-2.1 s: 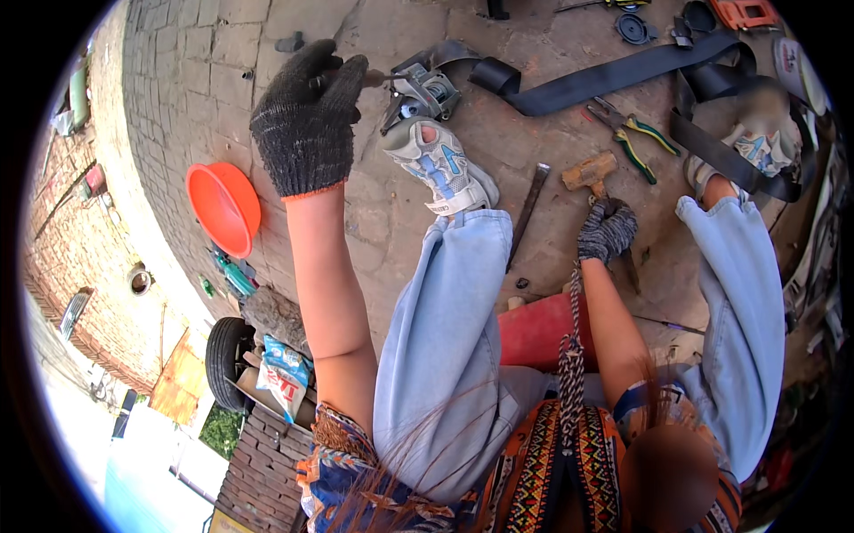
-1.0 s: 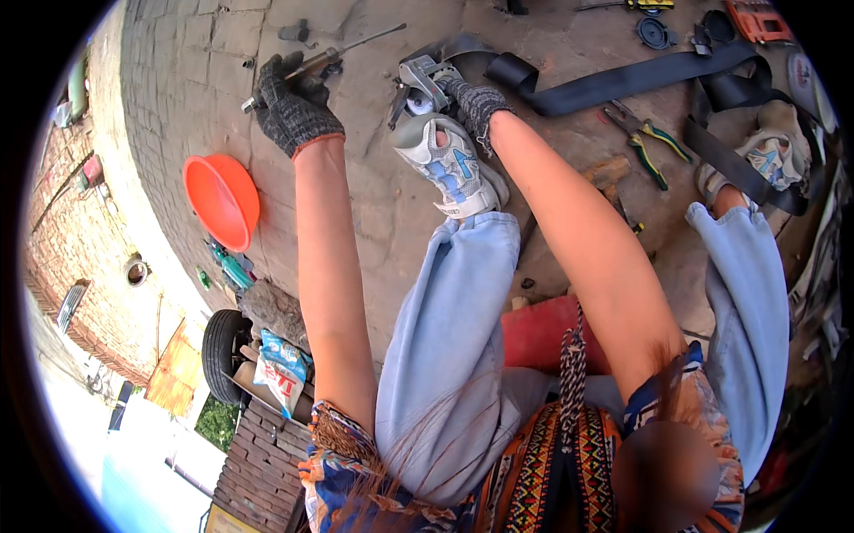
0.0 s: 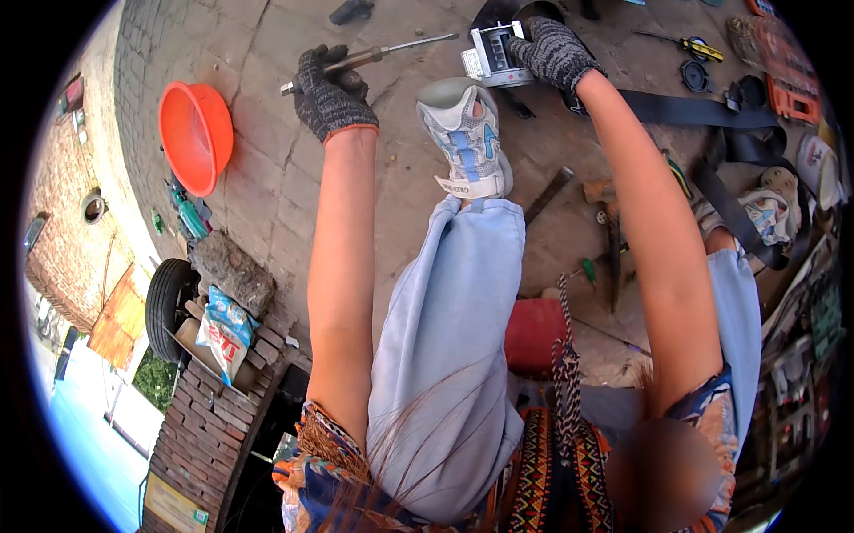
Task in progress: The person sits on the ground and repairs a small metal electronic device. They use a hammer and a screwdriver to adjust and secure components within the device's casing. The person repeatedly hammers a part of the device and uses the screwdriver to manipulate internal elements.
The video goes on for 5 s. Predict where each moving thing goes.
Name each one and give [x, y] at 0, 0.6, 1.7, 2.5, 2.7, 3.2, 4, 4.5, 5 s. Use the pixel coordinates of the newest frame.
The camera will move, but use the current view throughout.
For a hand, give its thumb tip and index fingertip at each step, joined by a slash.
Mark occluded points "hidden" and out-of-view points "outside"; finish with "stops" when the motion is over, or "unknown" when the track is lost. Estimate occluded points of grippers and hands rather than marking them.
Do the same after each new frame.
long screwdriver with dark handle and metal cap: [358, 59] [358, 58] [382, 18] [599, 97] [596, 96] [573, 91] [523, 68] [398, 57] [469, 15]
metal seatbelt retractor with black strap: [498, 56] [494, 49] [602, 41] [753, 133] [743, 127] [713, 109] [625, 78] [511, 46] [517, 58]
left hand: [309, 56]/[324, 51] [303, 56]/[322, 49] [370, 14]/outside [644, 120]/[634, 70] [639, 118]/[627, 67] [616, 104]/[612, 63] [557, 71]/[552, 39] [435, 41]/[424, 26] [483, 84]/[506, 44]
right hand: [511, 44]/[522, 28] [507, 44]/[526, 39] [608, 72]/[619, 61] [703, 179]/[732, 180] [701, 166]/[717, 160] [689, 151]/[690, 143] [626, 103]/[624, 101] [511, 55]/[508, 59] [501, 64]/[498, 63]

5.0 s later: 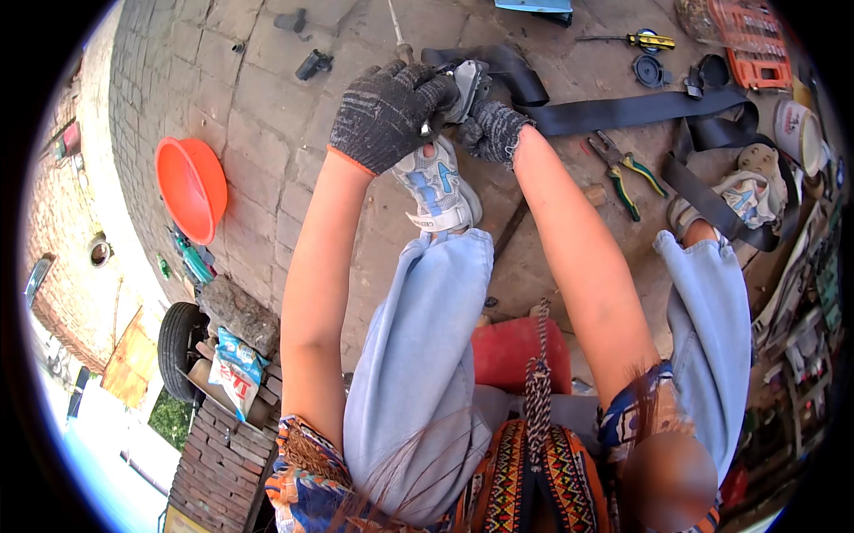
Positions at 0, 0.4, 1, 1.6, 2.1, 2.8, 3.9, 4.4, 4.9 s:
long screwdriver with dark handle and metal cap: [406, 60] [386, 118] [359, 97] [358, 119] [372, 119] [442, 170] [447, 167] [392, 133] [230, 294]
metal seatbelt retractor with black strap: [460, 91] [432, 100] [423, 103] [430, 101] [433, 100] [437, 101] [438, 100] [412, 82] [421, 86]
left hand: [429, 124]/[444, 82] [406, 114]/[415, 95] [354, 76]/[352, 68] [387, 88]/[375, 79] [405, 92]/[393, 83] [460, 188]/[455, 160] [464, 172]/[465, 150] [407, 150]/[399, 137] [224, 338]/[216, 313]
right hand: [455, 97]/[452, 96] [440, 126]/[436, 129] [445, 119]/[449, 124] [442, 127]/[464, 107] [421, 138]/[455, 106] [423, 145]/[438, 110] [448, 127]/[459, 95] [422, 77]/[426, 63] [413, 97]/[435, 83]

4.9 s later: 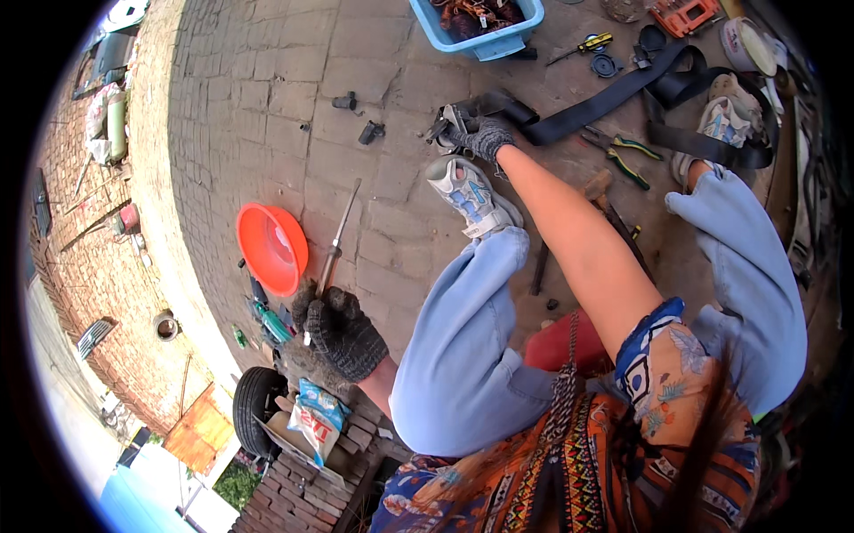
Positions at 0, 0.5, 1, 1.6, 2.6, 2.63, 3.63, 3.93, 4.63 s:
long screwdriver with dark handle and metal cap: [327, 270] [282, 337] [338, 315] [283, 459] [454, 212] [461, 213] [501, 255] [496, 246] [493, 242]
metal seatbelt retractor with black strap: [451, 131] [488, 137] [480, 156] [510, 155] [507, 175] [507, 175] [499, 177] stops
left hand: [318, 305]/[312, 287] [271, 379]/[267, 368] [302, 358]/[306, 340] [290, 507]/[280, 496] [480, 214]/[479, 191] [486, 218]/[486, 197] [505, 271]/[522, 261] [504, 266]/[520, 253] [505, 266]/[518, 249]
right hand: [448, 140]/[462, 129] [481, 141]/[496, 130] [476, 143]/[481, 137] [500, 129]/[504, 117] [515, 190]/[522, 183] [515, 190]/[521, 183] [493, 192]/[485, 199] [496, 189]/[485, 198] [488, 189]/[493, 195]

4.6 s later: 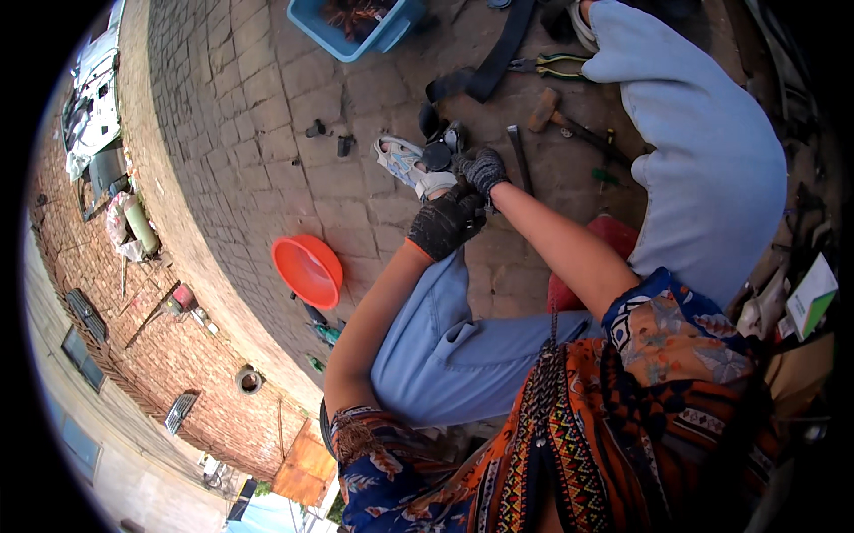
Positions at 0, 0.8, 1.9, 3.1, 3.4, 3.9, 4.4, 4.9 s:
long screwdriver with dark handle and metal cap: [467, 203] [441, 146] [366, 139] [377, 78] [380, 89] [375, 106] [376, 105] [385, 116]
metal seatbelt retractor with black strap: [444, 147] [425, 120] stops
rusty sledge hammer: [563, 123] [552, 121] stops
left hand: [479, 220]/[484, 200] [457, 147]/[458, 139] [377, 137]/[376, 127] [379, 61]/[376, 59] [387, 76]/[385, 72] [374, 92]/[371, 85] [370, 88]/[373, 84] [402, 106]/[406, 94]
right hand: [450, 158]/[461, 160] [563, 133]/[573, 122] [544, 133]/[559, 127] [563, 142]/[581, 132] [570, 142]/[588, 132] [579, 143]/[596, 133] stops

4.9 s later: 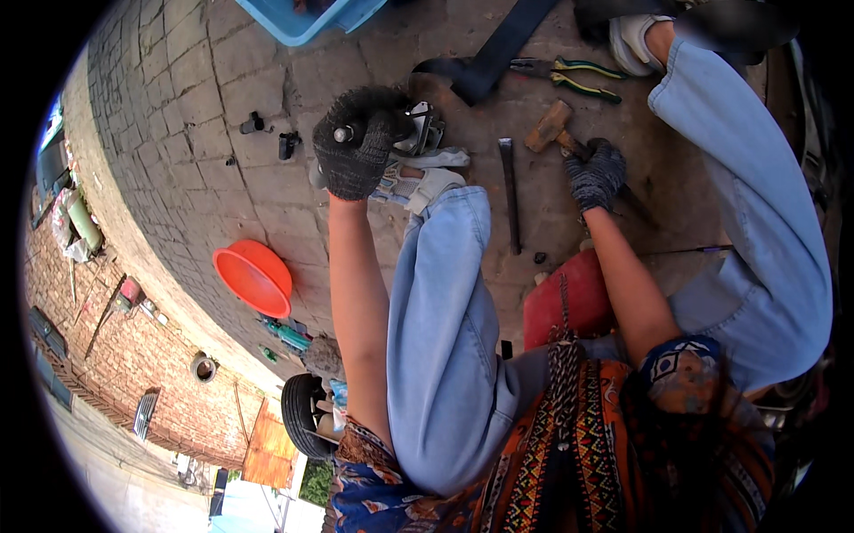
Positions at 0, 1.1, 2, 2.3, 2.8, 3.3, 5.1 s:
long screwdriver with dark handle and metal cap: [360, 129] [413, 123] [365, 148] [373, 144] [440, 132] [471, 107] [450, 92]
rusty sledge hammer: [564, 140] [557, 136] [557, 137] [556, 137] [553, 130] [591, 126] [696, 93]
left hand: [386, 115]/[391, 97] [442, 110]/[450, 88] [392, 120]/[395, 112] [396, 118]/[396, 102] [457, 111]/[466, 95] [493, 99]/[493, 84] [470, 80]/[465, 59]
right hand: [571, 154]/[593, 141] [583, 164]/[596, 147] [578, 159]/[583, 144] [578, 156]/[582, 142] [567, 167]/[574, 155] [578, 163]/[569, 180] [662, 153]/[643, 141]

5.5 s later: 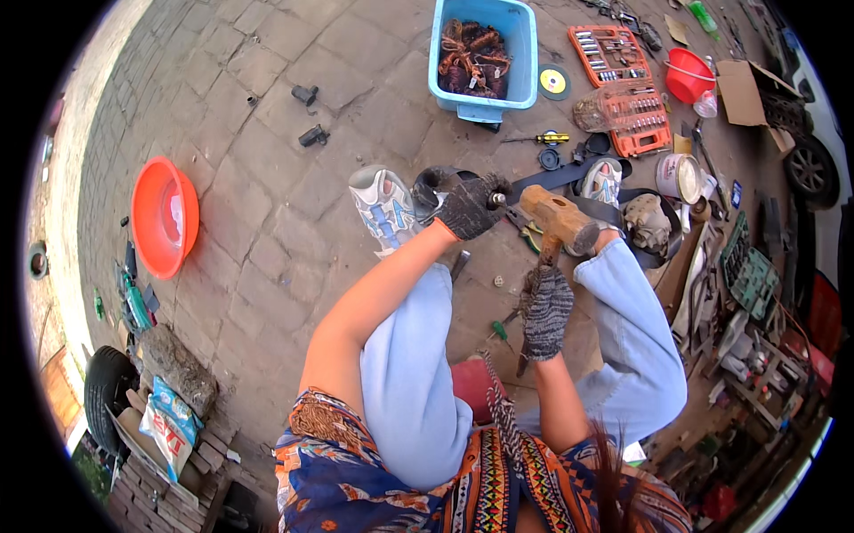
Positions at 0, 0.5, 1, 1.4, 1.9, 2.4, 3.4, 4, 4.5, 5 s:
long screwdriver with dark handle and metal cap: [486, 200] [444, 168] [450, 163] [479, 179] [465, 175] [475, 196] [491, 234] [472, 188] [487, 158] [461, 167]
metal seatbelt retractor with black strap: [432, 192] [432, 192] [432, 192] [432, 192] [432, 192] [432, 192] [438, 197] [442, 193] [479, 192] hidden
rusty sledge hammer: [552, 240] [502, 270] [526, 243] [597, 216] [536, 233] [487, 265] stops
left hand: [500, 202]/[501, 188] [466, 172]/[473, 168] [470, 172]/[477, 166] [497, 187]/[499, 176] [481, 188]/[487, 177] [472, 202]/[483, 177] [430, 213]/[429, 194] [429, 209]/[427, 192] [497, 195]/[493, 162] [481, 178]/[490, 172]
right hand: [537, 269]/[529, 279] [503, 290]/[496, 303] [527, 275]/[519, 281] [551, 261]/[558, 245] [529, 266]/[531, 271] [479, 180]/[493, 158] [493, 234]/[498, 226] [477, 186]/[488, 178] [472, 110]/[475, 106] [483, 288]/[495, 279]

